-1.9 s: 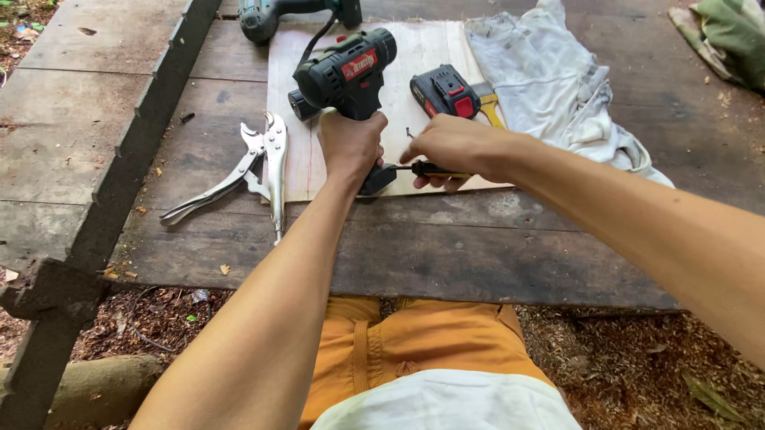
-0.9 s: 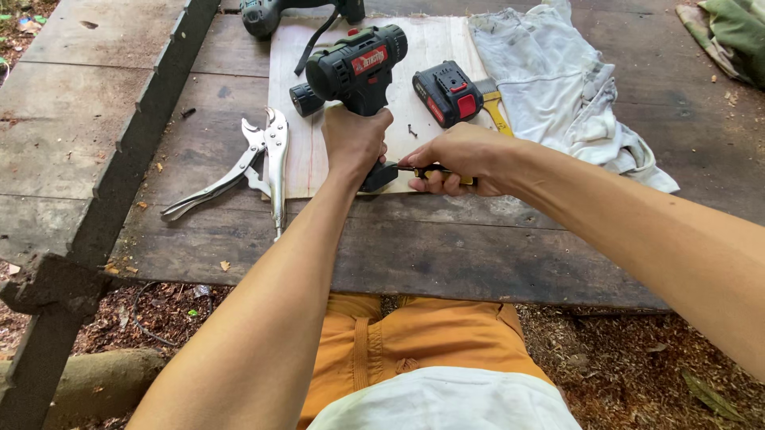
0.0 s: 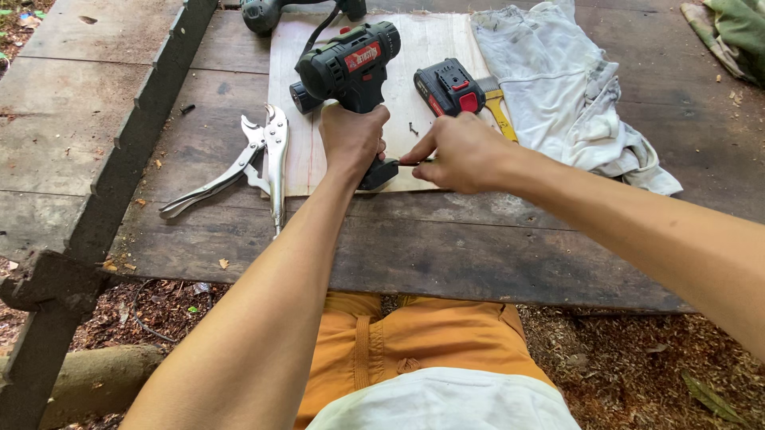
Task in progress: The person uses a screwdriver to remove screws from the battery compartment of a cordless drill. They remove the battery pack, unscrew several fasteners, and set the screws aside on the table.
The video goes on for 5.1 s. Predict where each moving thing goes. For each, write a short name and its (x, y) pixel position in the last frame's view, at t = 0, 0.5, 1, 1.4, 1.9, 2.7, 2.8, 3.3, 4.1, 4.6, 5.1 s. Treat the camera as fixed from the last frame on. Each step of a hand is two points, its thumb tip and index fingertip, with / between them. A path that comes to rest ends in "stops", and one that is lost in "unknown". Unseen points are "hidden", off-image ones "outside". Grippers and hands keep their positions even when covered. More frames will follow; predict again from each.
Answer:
yellow and black screwdriver: (426, 161) (429, 156) (421, 155) (424, 160) (408, 162) (405, 163) (420, 166) (428, 162) (422, 164) (429, 167) (432, 162)
right hand: (422, 170)/(410, 162) (419, 136)/(415, 157) (412, 160)/(408, 156) (410, 143)/(409, 166) (416, 159)/(410, 155) (411, 165)/(410, 163) (420, 153)/(411, 159) (426, 169)/(418, 160) (420, 165)/(419, 161) (424, 175)/(413, 163) (426, 138)/(429, 158)

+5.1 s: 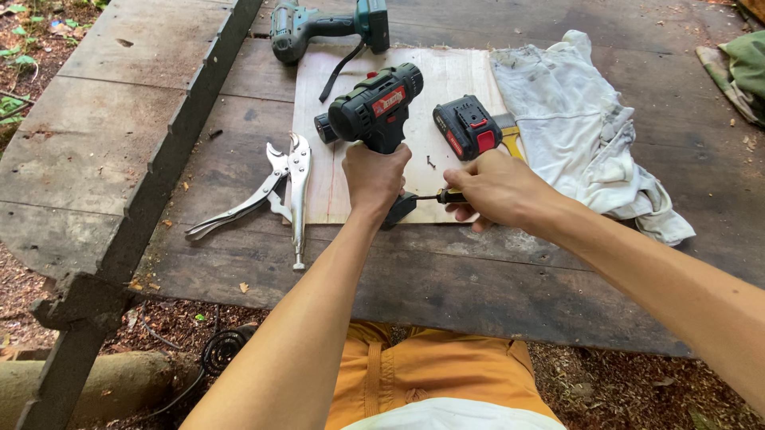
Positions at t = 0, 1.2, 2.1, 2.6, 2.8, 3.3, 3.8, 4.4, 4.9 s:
black cordless drill with red label: (381, 124) (380, 126) (381, 126) (375, 127) (371, 127) (355, 130) (357, 128) (364, 126) (370, 126)
left hand: (405, 146)/(401, 158) (403, 147)/(398, 158) (404, 145)/(401, 157) (401, 145)/(397, 157) (397, 145)/(392, 153) (386, 143)/(382, 152) (390, 140)/(383, 151) (393, 142)/(390, 153) (397, 144)/(393, 152)
right hand: (442, 175)/(444, 192) (439, 205)/(435, 191) (438, 185)/(446, 190) (453, 202)/(448, 185) (451, 198)/(452, 182) (439, 198)/(446, 188) (432, 194)/(437, 188) (433, 185)/(441, 205) (434, 201)/(427, 189)

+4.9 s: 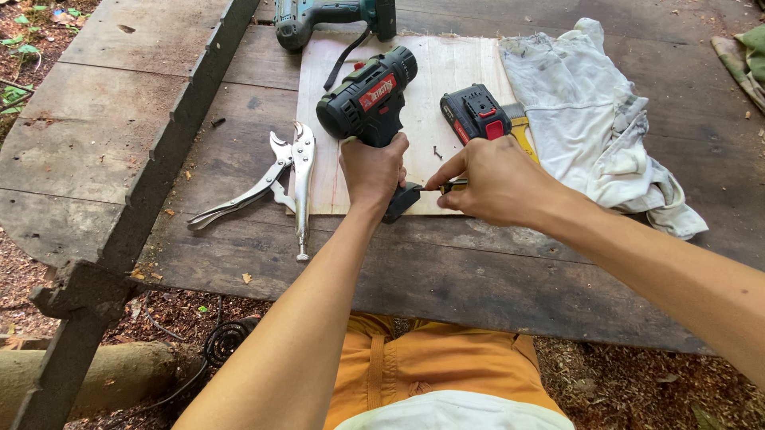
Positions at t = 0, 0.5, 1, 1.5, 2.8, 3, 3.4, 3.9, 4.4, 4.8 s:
black cordless drill with red label: (377, 118) (378, 119) (378, 118) (382, 118) (397, 81) (408, 78) (471, 114) (481, 107) (395, 64) (392, 70)
yellow and black screwdriver: (449, 186) (447, 188) (450, 188) (430, 193) (444, 212) (450, 231) (450, 231) (450, 231) (446, 212) (459, 185)
left hand: (403, 137)/(400, 145) (405, 138)/(401, 148) (404, 137)/(400, 147) (407, 138)/(404, 149) (427, 85)/(423, 92) (442, 78)/(427, 95) (472, 137)/(489, 77) (502, 131)/(511, 60) (405, 47)/(407, 58) (378, 47)/(399, 68)
right hand: (440, 195)/(434, 183) (449, 200)/(444, 184) (442, 197)/(443, 175) (436, 198)/(454, 189) (428, 177)/(446, 171) (456, 129)/(434, 136) (441, 116)/(416, 113) (446, 122)/(423, 115) (438, 172)/(467, 172) (449, 187)/(474, 185)

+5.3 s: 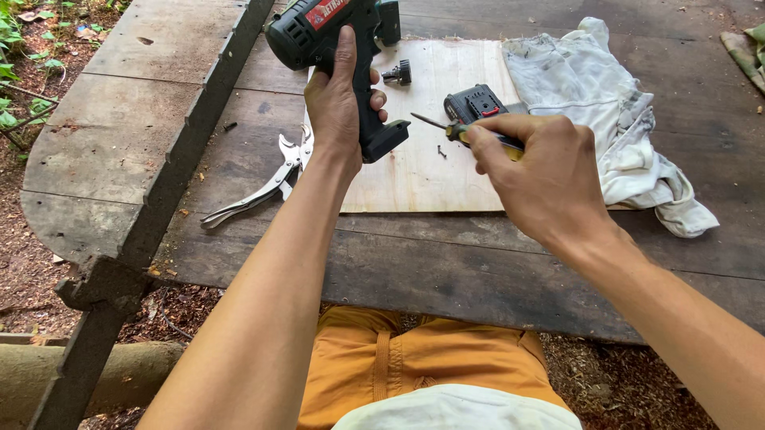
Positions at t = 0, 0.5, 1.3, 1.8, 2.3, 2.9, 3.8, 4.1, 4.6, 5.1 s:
black cordless drill with red label: (356, 60) (356, 62) (368, 66) (368, 94) (380, 82) (369, 87) (390, 91) (389, 89) (378, 87) (384, 110)
yellow and black screwdriver: (464, 134) (452, 136) (440, 125) (442, 136) (388, 112) (426, 155) (426, 174) (429, 171) (418, 170) (427, 183)
left hand: (348, 37)/(361, 63) (347, 42)/(360, 67) (369, 44)/(373, 67) (388, 91)/(386, 95) (397, 76)/(400, 79) (396, 90)/(388, 100) (415, 101)/(397, 94) (414, 104)/(396, 93) (403, 95)/(389, 95) (411, 119)/(401, 122)
right hand: (476, 138)/(476, 138) (449, 135)/(458, 129) (426, 128)/(451, 117) (464, 111)/(486, 117) (459, 89)/(503, 70) (470, 139)/(477, 161) (434, 182)/(428, 165) (438, 183)/(432, 171) (433, 170)/(427, 168) (437, 177)/(428, 188)

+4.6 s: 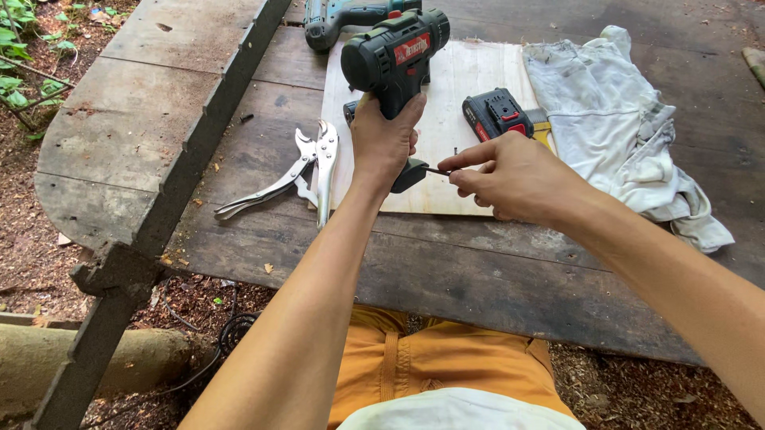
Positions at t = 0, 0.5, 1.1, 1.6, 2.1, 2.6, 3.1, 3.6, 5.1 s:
black cordless drill with red label: (398, 86) (402, 109) (414, 110) (408, 111) (413, 108) (411, 112) (411, 110) (404, 109) (398, 111)
yellow and black screwdriver: (451, 174) (452, 188) (445, 185) (455, 184) (468, 185) (460, 191) (455, 189) (449, 181) (456, 176)
left hand: (424, 96)/(409, 95) (430, 120)/(418, 123) (437, 123)/(421, 124) (433, 124)/(415, 124) (436, 124)/(420, 122) (433, 126)/(415, 123) (434, 125)/(418, 124) (428, 123)/(411, 121) (426, 124)/(411, 130)
right hand: (451, 173)/(444, 170) (453, 179)/(442, 190) (459, 191)/(450, 188) (463, 194)/(451, 187) (463, 165)/(453, 180) (458, 175)/(451, 182) (453, 198)/(448, 183) (452, 177)/(454, 181) (447, 185)/(448, 166)

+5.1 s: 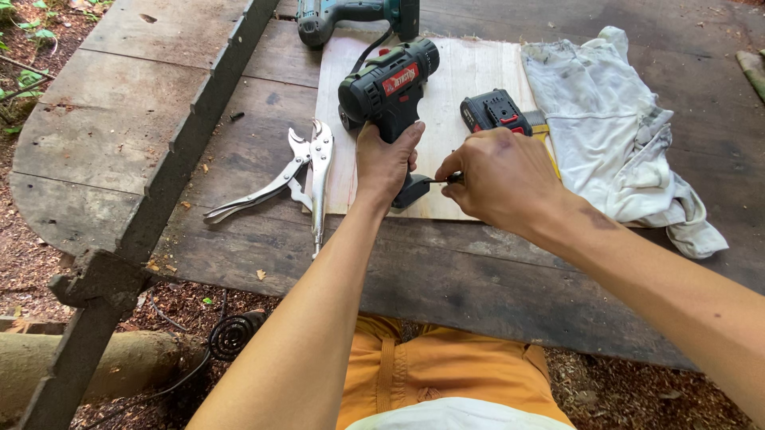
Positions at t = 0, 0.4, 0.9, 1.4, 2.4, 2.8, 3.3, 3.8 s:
black cordless drill with red label: (394, 111) (393, 112) (391, 110) (382, 112) (384, 112) (384, 111) (377, 113) (387, 113)
yellow and black screwdriver: (453, 179) (452, 183) (454, 183) (460, 177) (462, 177) (454, 178) (429, 178) (444, 178)

